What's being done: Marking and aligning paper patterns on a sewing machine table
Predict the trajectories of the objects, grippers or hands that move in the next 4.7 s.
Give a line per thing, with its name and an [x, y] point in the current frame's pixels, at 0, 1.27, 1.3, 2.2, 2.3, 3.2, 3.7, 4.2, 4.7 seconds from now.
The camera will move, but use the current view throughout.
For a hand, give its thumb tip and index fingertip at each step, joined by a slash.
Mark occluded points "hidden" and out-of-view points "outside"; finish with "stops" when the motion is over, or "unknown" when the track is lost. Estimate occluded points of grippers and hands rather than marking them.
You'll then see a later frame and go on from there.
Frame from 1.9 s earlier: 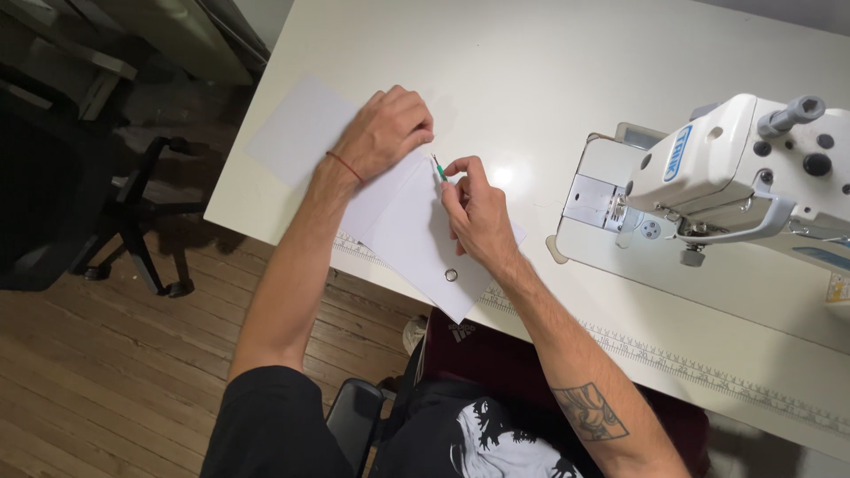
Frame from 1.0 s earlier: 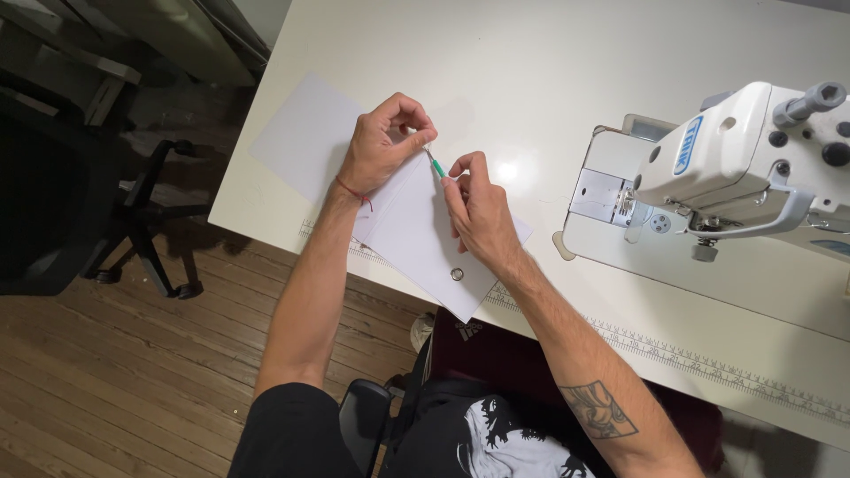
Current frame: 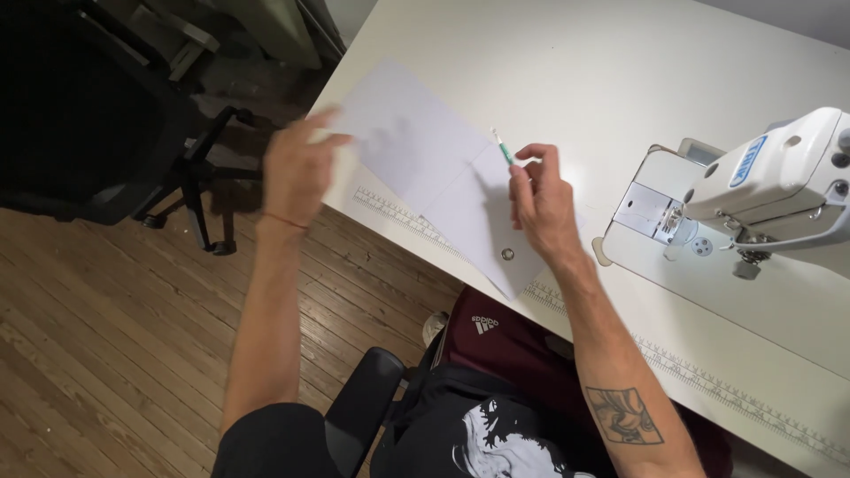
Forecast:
white fabric panel with two metal eyelets: [445, 179] [533, 308] [534, 305] [550, 302] [547, 305] [556, 305] [557, 305] stops
green seam ripper: [506, 153] [829, 309] stops
left hand: [334, 142]/[351, 141] [630, 288]/[630, 237] [633, 285]/[634, 236] [597, 311]/[646, 243] [601, 315]/[649, 241] [609, 316]/[661, 240] stops
right hand: [517, 171]/[519, 161] [700, 253]/[703, 248] [705, 247]/[709, 249] [549, 389]/[582, 401] [557, 363]/[566, 334] [557, 375]/[547, 367] [558, 382]/[551, 382] outside outside

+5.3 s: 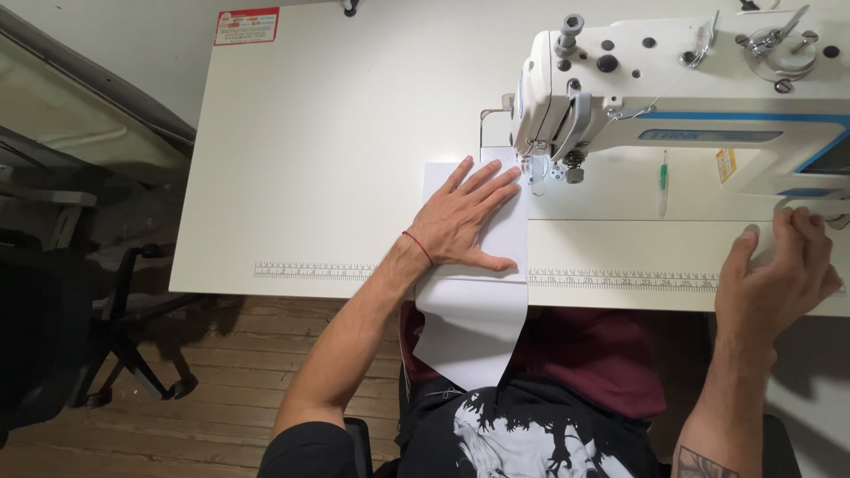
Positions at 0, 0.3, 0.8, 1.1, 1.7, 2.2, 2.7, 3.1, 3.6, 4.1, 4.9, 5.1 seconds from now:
white fabric panel with two metal eyelets: [474, 276] [473, 277] [472, 276] [474, 269] [474, 254] [475, 240] [476, 227] [476, 217] [476, 208] [476, 198] stops
left hand: [513, 271]/[518, 184] [512, 272]/[516, 184] [512, 277]/[512, 196] [515, 268]/[514, 187] [517, 250]/[516, 169] [518, 236]/[516, 157] [516, 222]/[511, 145] [515, 213]/[512, 131] [515, 202]/[516, 122] [516, 187]/[514, 106] [521, 169]/[527, 112] [520, 170]/[523, 127]
right hand: [751, 235]/[778, 211] [752, 243]/[800, 219] [553, 292]/[559, 276] [545, 297]/[552, 286] [520, 311]/[517, 295] [521, 308]/[518, 294] [521, 306]/[520, 293] [626, 293]/[633, 270] [723, 264]/[785, 218] [630, 266]/[651, 239] [524, 300]/[522, 251] [529, 301]/[524, 251]

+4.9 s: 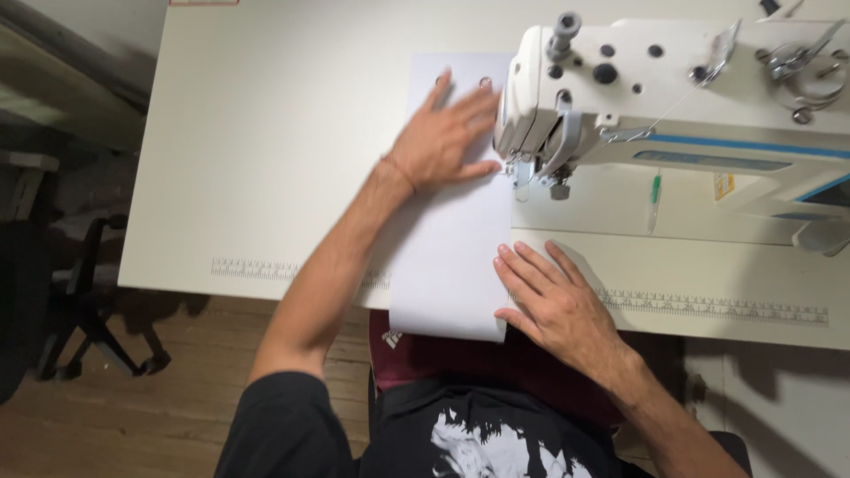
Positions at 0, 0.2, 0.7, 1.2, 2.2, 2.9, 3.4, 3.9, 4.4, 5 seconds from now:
white fabric panel with two metal eyelets: [454, 195] [456, 197] [449, 196] [450, 196] [449, 181] [426, 181] [348, 200] [345, 202] [342, 211] [331, 250]
green seam ripper: [655, 193] [655, 193] [655, 193] [655, 193] [636, 195] [610, 223] [430, 222] [414, 211] [402, 200] [355, 256]
left hand: [503, 169]/[514, 106] [502, 170]/[509, 122] [497, 165]/[506, 117] [499, 162]/[491, 134] [443, 141]/[413, 82] [413, 135]/[386, 90] [319, 189]/[276, 161] [323, 187]/[289, 168] [320, 192]/[289, 172] [305, 231]/[257, 210]
right hand: [496, 313]/[496, 261] [501, 314]/[499, 261] [712, 264]/[771, 232] [747, 257]/[761, 241] [643, 209]/[650, 184] [614, 243]/[624, 227] [439, 240]/[437, 226] [423, 230]/[423, 217] [413, 213]/[413, 204] [377, 269]/[359, 254]

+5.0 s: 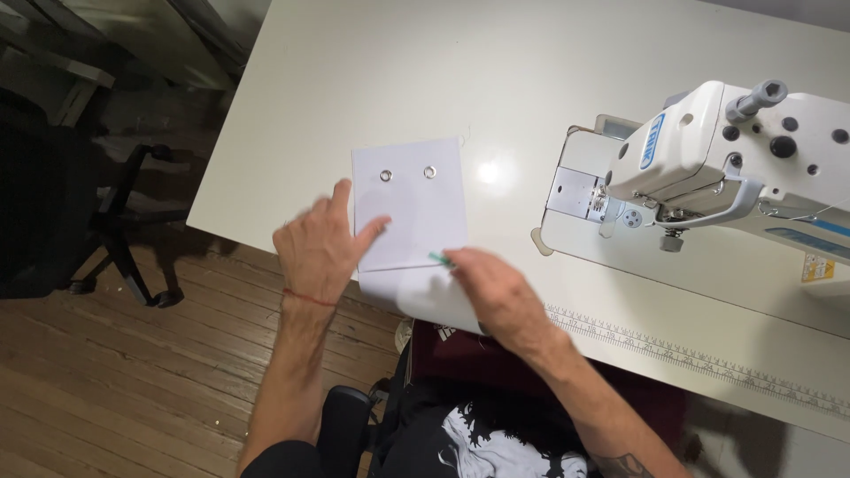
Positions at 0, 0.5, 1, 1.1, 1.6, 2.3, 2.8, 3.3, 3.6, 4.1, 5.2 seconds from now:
green seam ripper: [442, 260] [429, 276] [424, 275] [425, 273] [427, 273] [460, 157] [463, 157] [463, 156] [458, 155] [463, 156] [418, 236]
left hand: [391, 221]/[347, 190] [407, 126]/[418, 100] [405, 133]/[414, 118] [419, 137]/[428, 114] [446, 123]/[444, 120] [442, 121]/[443, 108] [437, 120]/[441, 107] [439, 120]/[440, 108] [439, 119]/[441, 106] [438, 119]/[439, 105] [414, 90]/[402, 77]
right hand: [453, 276]/[440, 257] [443, 288]/[436, 270] [437, 288]/[426, 269] [437, 289]/[426, 270] [439, 287]/[429, 268] [465, 169]/[467, 153] [466, 169]/[471, 159] [466, 167]/[470, 157] [462, 164]/[466, 155] [467, 167]/[471, 157] [429, 236]/[429, 234]

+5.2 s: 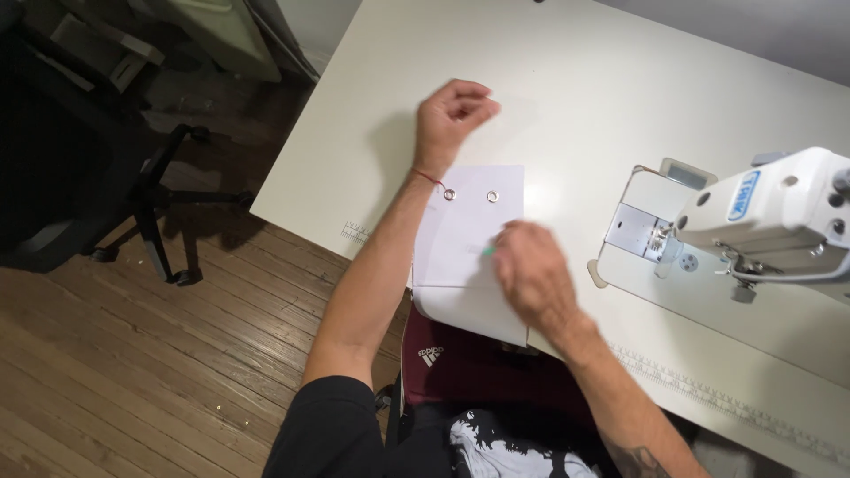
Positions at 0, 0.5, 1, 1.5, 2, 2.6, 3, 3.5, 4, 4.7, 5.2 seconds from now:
white fabric panel with two metal eyelets: [467, 263] [477, 273] [476, 301] outside outside outside outside outside outside outside outside
green seam ripper: [490, 250] [491, 311] [499, 328] [301, 446] outside outside outside outside outside outside outside
left hand: [498, 108]/[488, 94] [394, 153]/[379, 177] [434, 316]/[429, 320] outside outside outside outside outside outside outside outside
right hand: [501, 251]/[499, 248] [461, 332]/[493, 316] [468, 347]/[490, 321] outside/[272, 432] outside outside outside outside outside outside outside

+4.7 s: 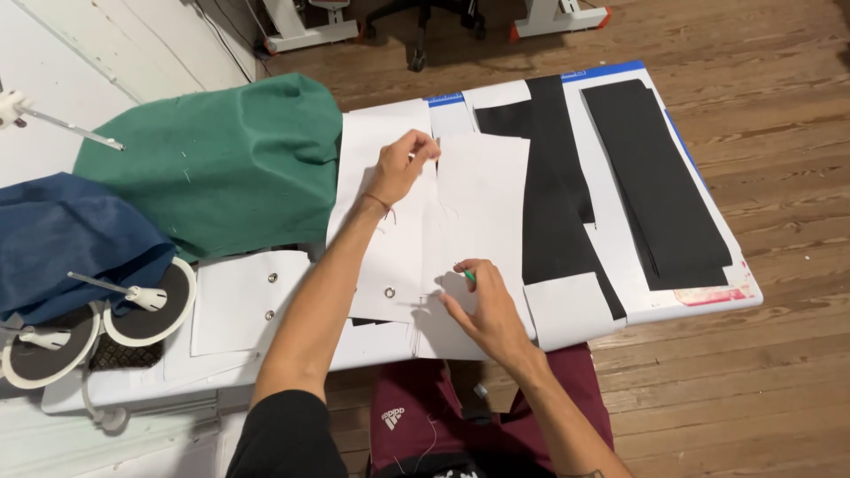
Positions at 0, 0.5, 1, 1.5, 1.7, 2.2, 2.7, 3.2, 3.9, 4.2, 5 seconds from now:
green seam ripper: [469, 276] [484, 278] [489, 280] [483, 287] [482, 290] [497, 289] hidden hidden [482, 195] [461, 208] [453, 198]
left hand: [437, 145]/[436, 147] [455, 222]/[453, 207] [455, 178]/[458, 169] [439, 197]/[435, 194] [448, 194]/[444, 194] [455, 201]/[441, 208] [438, 201]/[430, 201] [439, 203]/[430, 205] [442, 199]/[438, 199] [434, 191]/[432, 196] [433, 186]/[432, 184]
right hand: [443, 298]/[466, 293] [455, 297]/[472, 280] [457, 297]/[479, 293] [457, 304]/[477, 298] [457, 300]/[476, 293] [478, 298]/[487, 297] unknown

